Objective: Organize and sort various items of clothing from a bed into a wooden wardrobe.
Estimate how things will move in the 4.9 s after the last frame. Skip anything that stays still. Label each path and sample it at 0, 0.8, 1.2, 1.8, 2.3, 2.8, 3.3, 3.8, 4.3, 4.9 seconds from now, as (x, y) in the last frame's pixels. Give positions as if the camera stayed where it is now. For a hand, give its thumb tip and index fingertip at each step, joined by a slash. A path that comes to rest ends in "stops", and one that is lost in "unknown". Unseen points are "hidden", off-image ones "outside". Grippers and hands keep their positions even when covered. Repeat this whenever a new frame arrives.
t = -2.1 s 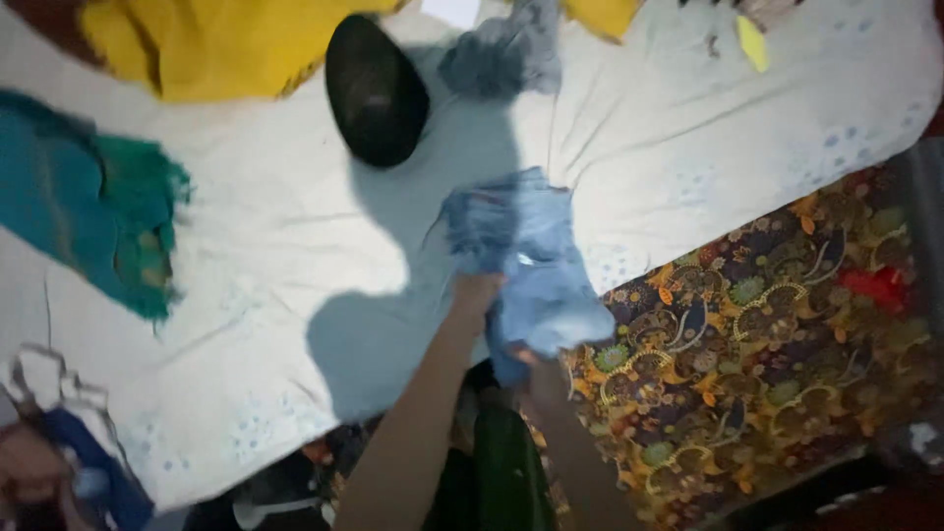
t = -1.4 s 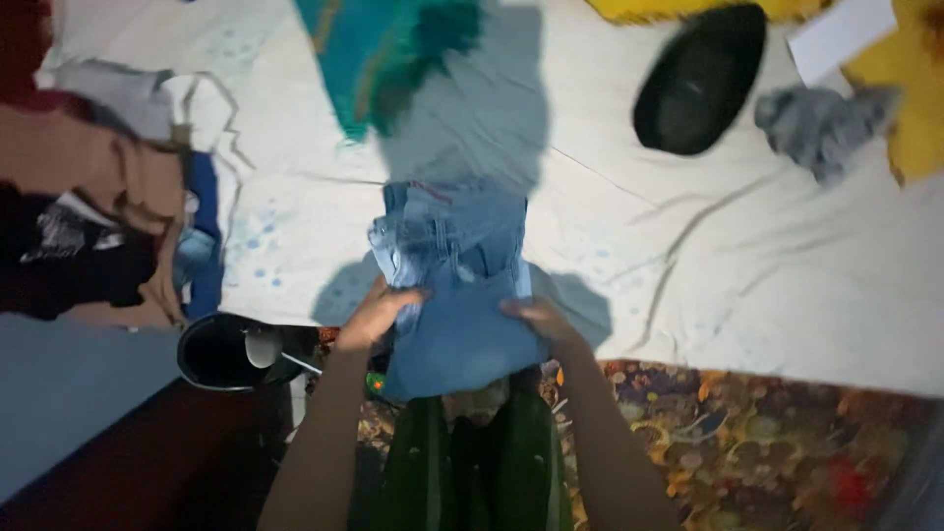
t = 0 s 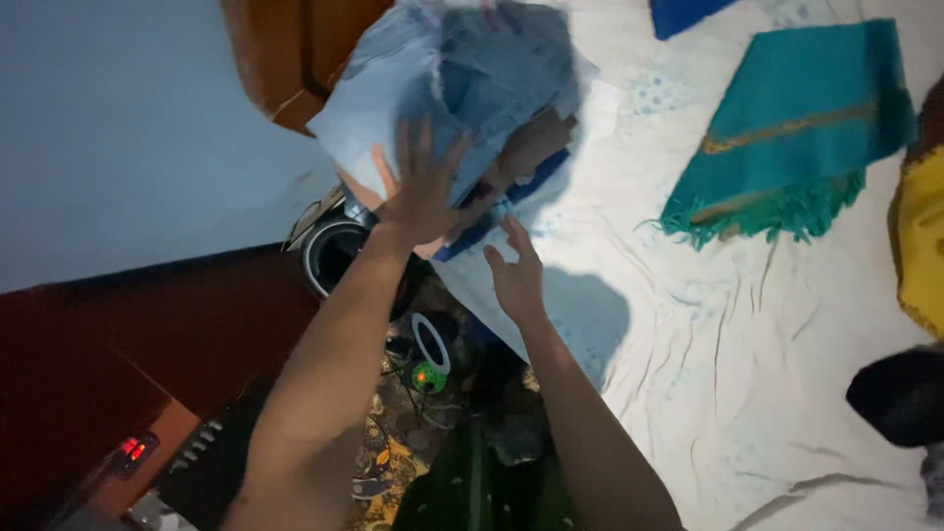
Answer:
folded light blue jeans: (435, 96) (481, 109) stops
crumpled gray cloth: (935, 479) (935, 479) (935, 479) outside (806, 411) (692, 338) (425, 119) (422, 86) (411, 151) (411, 151)
left hand: (484, 206)/(464, 130) (772, 358)/(815, 293) (841, 463)/(886, 416) (842, 494)/(882, 456) (833, 422)/(816, 399) (703, 330)/(698, 307) (425, 190)/(363, 139) (431, 202)/(397, 138) (561, 305)/(563, 221) outside
right hand: (487, 246)/(508, 209) (792, 340)/(870, 324) (918, 451)/outside (893, 454)/(922, 459) (787, 430)/(791, 422) (704, 342)/(689, 317) (435, 166)/(465, 109) (444, 196)/(447, 120) (602, 302)/(678, 226) outside

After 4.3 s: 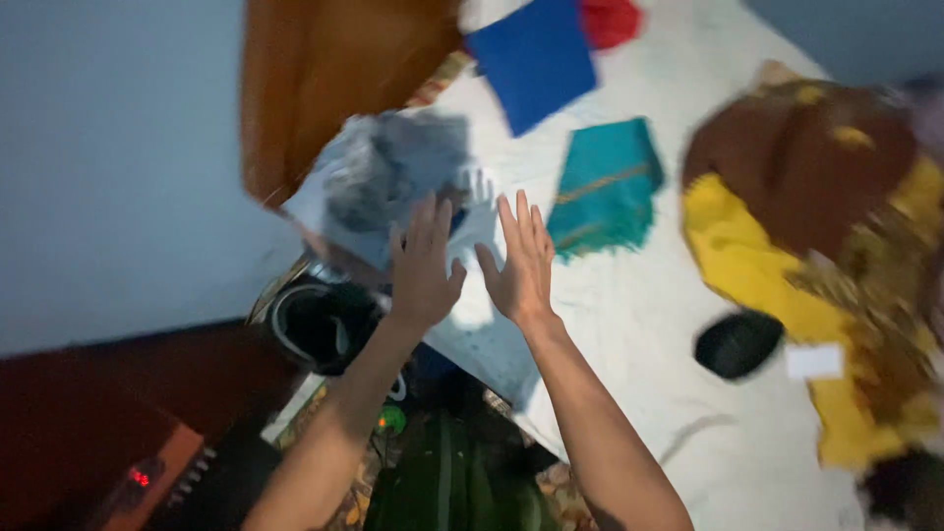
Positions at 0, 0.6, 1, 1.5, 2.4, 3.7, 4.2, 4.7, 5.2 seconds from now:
black and gold prayer mat: (903, 494) (903, 494) (903, 494) (903, 494) (903, 494) outside (806, 513) outside outside
left hand: (457, 255)/(446, 201) (751, 469)/(810, 423) outside outside outside outside outside outside outside
right hand: (477, 245)/(503, 195) (780, 479)/(862, 466) outside outside outside outside outside outside outside

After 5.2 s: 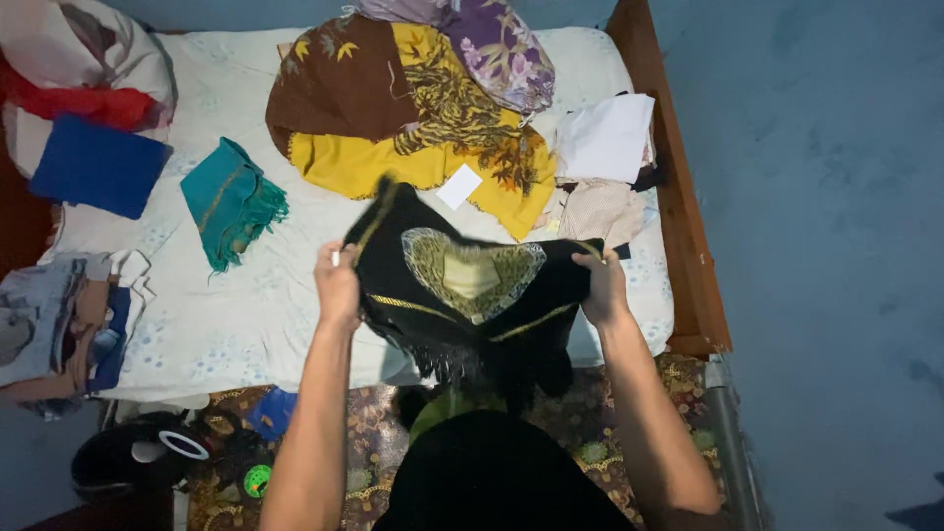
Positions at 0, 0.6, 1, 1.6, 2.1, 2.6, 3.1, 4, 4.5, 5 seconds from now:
black and gold prayer mat: (469, 288) (470, 253) (456, 232) (460, 263) (460, 277) (456, 252) (431, 246) (425, 250) (373, 261) (298, 309)
left hand: (353, 245)/(356, 240) (333, 267)/(326, 236) (240, 233)/(250, 227) (306, 234)/(304, 218) (331, 266)/(307, 225) (311, 249)/(279, 208) (285, 238)/(253, 216) (238, 221)/(221, 230) (317, 247)/(309, 248) (242, 317)/(216, 306)
right hand: (576, 254)/(582, 236) (603, 245)/(597, 230) (642, 224)/(646, 215) (622, 229)/(618, 220) (614, 236)/(611, 216) (614, 227)/(640, 184) (595, 216)/(603, 199) (574, 162)/(583, 165) (345, 244)/(352, 239) (231, 310)/(231, 303)

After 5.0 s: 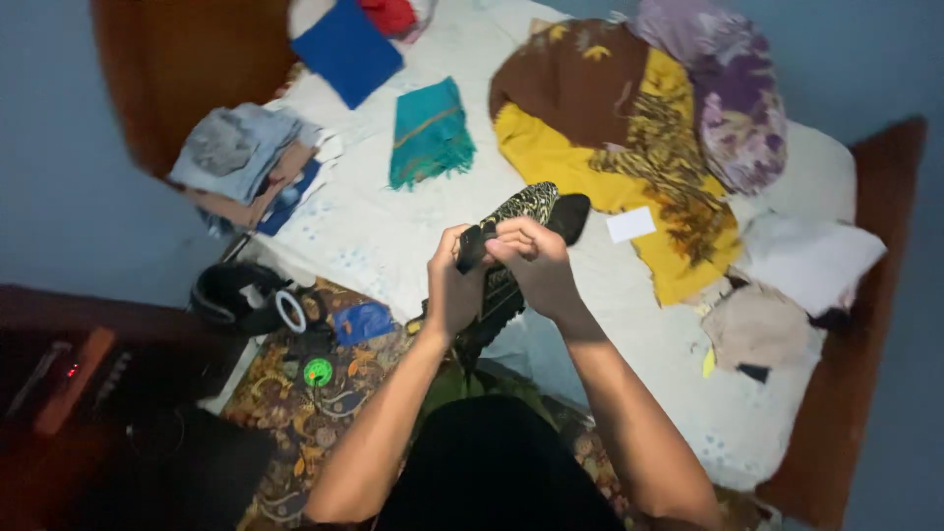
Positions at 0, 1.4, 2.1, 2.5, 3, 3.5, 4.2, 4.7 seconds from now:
black and gold prayer mat: (501, 265) (228, 175) (223, 166) (226, 154) (230, 167) stops
teal fringed prayer mat: (431, 133) (431, 133) (431, 133) (424, 123) (407, 99) (372, 73) (441, 133) (501, 170)
left hand: (492, 255)/(479, 235) (195, 195)/(170, 190) (256, 178)/(234, 161) (260, 169)/(236, 152) (279, 174)/(255, 150) (427, 127)/(407, 91) (456, 109)/(454, 88) (484, 79)/(499, 70)
right hand: (496, 247)/(496, 240) (291, 178)/(293, 155) (290, 176)/(291, 158) (402, 194)/(419, 185) (416, 141)/(420, 143) (428, 62)/(422, 69) (518, 62)/(517, 55) (595, 180)/(597, 175)

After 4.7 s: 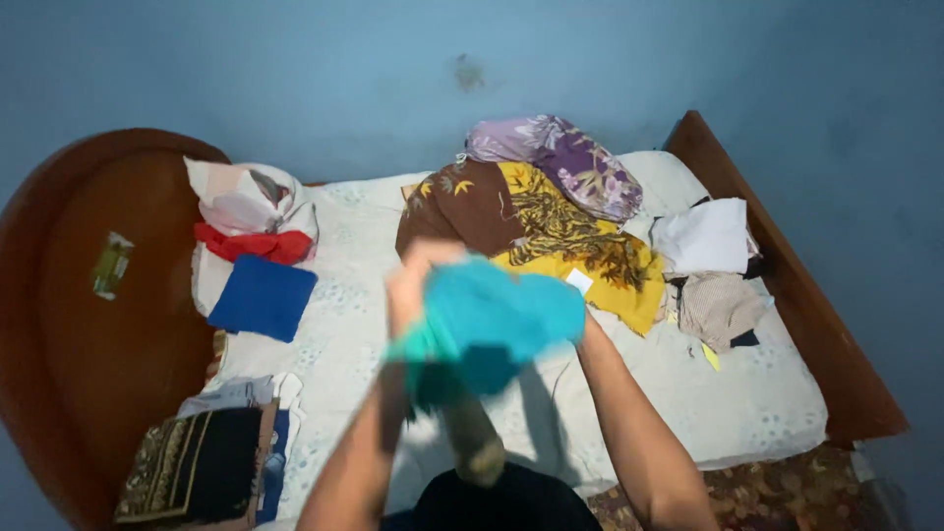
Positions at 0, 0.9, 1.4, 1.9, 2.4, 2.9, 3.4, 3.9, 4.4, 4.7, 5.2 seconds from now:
teal fringed prayer mat: (484, 327) (534, 422) (541, 323) (563, 344) (553, 335) (525, 321) (475, 386) (454, 351) (469, 327) (463, 332) (475, 328)
left hand: (460, 286)/(465, 274) (589, 484)/(604, 465) (522, 391)/(524, 369) (462, 300)/(482, 303) (414, 284)/(417, 289) (390, 283)/(390, 270) (368, 312)/(370, 308) (321, 308)/(323, 301) (322, 297)/(321, 289) (330, 310)/(319, 293) (342, 308)/(333, 304)
right hand: (543, 284)/(539, 279) (535, 344)/(538, 357) (598, 260)/(577, 239) (644, 306)/(611, 251) (678, 292)/(666, 258) (700, 322)/(669, 302) (605, 364)/(572, 363) (599, 362)/(588, 355) (639, 305)/(646, 295) (617, 331)/(620, 309) (631, 303)/(636, 295)

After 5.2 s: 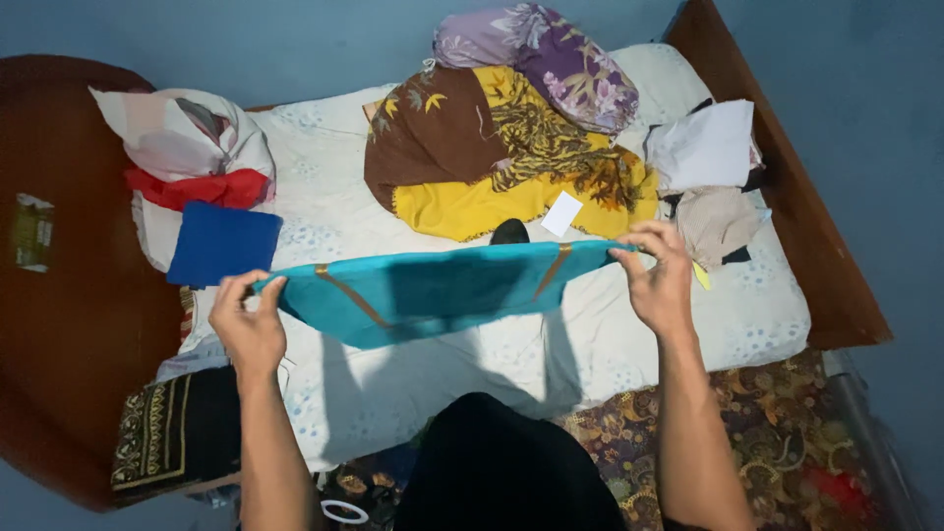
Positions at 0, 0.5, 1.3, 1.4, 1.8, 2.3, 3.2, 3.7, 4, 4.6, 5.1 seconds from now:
teal fringed prayer mat: (440, 289) (442, 272) (477, 244) (477, 246) (468, 251) (502, 285) (480, 204) (475, 283) (465, 291) (407, 340) (309, 432)
left hand: (278, 279)/(266, 276) (258, 246)/(251, 249) (477, 257)/(468, 254) (480, 261)/(471, 255) (490, 292)/(485, 265) (466, 295)/(460, 284) (415, 231)/(403, 209) (410, 276)/(366, 219) (403, 299)/(379, 250) (347, 359)/(333, 340) (260, 474)/(239, 469)
right hand: (618, 249)/(624, 239) (628, 218)/(633, 214) (495, 267)/(497, 258) (498, 267)/(499, 259) (494, 279)/(494, 261) (550, 249)/(533, 222) (561, 153)/(602, 113) (524, 242)/(520, 229) (510, 278)/(510, 237) (404, 261)/(413, 245) (327, 394)/(326, 376)

